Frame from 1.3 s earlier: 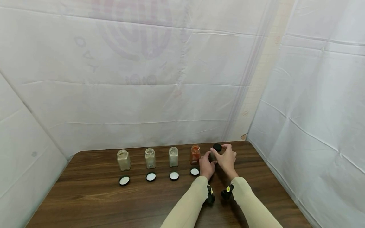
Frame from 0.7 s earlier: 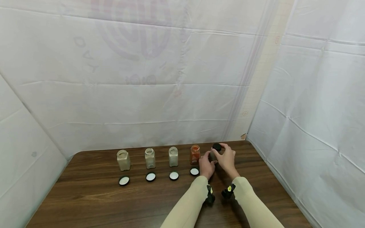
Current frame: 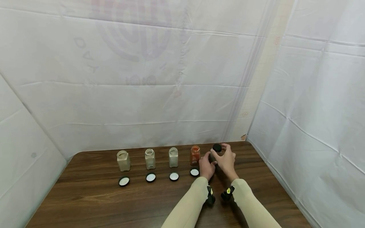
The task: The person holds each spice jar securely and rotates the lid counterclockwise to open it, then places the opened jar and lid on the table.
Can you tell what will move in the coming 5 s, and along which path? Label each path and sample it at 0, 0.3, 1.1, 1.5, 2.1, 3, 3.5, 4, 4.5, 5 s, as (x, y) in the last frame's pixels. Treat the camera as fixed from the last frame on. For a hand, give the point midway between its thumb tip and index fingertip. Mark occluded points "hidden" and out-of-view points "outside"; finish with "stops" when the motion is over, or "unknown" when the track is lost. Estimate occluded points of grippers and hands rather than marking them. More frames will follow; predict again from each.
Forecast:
black jar lid with pale lining: (217, 148) (217, 147) (217, 148) (218, 147) (222, 147) (228, 150) (227, 156) (225, 160) (223, 164) (221, 167)
right hand: (213, 147) (213, 149) (213, 149) (214, 148) (217, 148) (223, 149) (221, 154) (220, 158) (219, 163) (216, 167)

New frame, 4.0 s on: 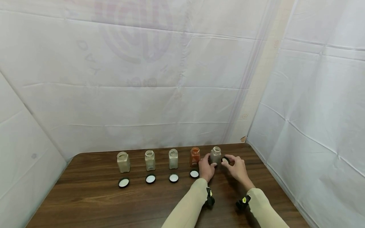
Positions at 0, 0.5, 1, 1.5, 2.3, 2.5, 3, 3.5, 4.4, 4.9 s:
black jar lid with pale lining: (225, 161) (223, 166) (220, 169) (218, 171) stops
right hand: (219, 159) (218, 165) (216, 168) (214, 170) (213, 172) (213, 171) (213, 171) stops

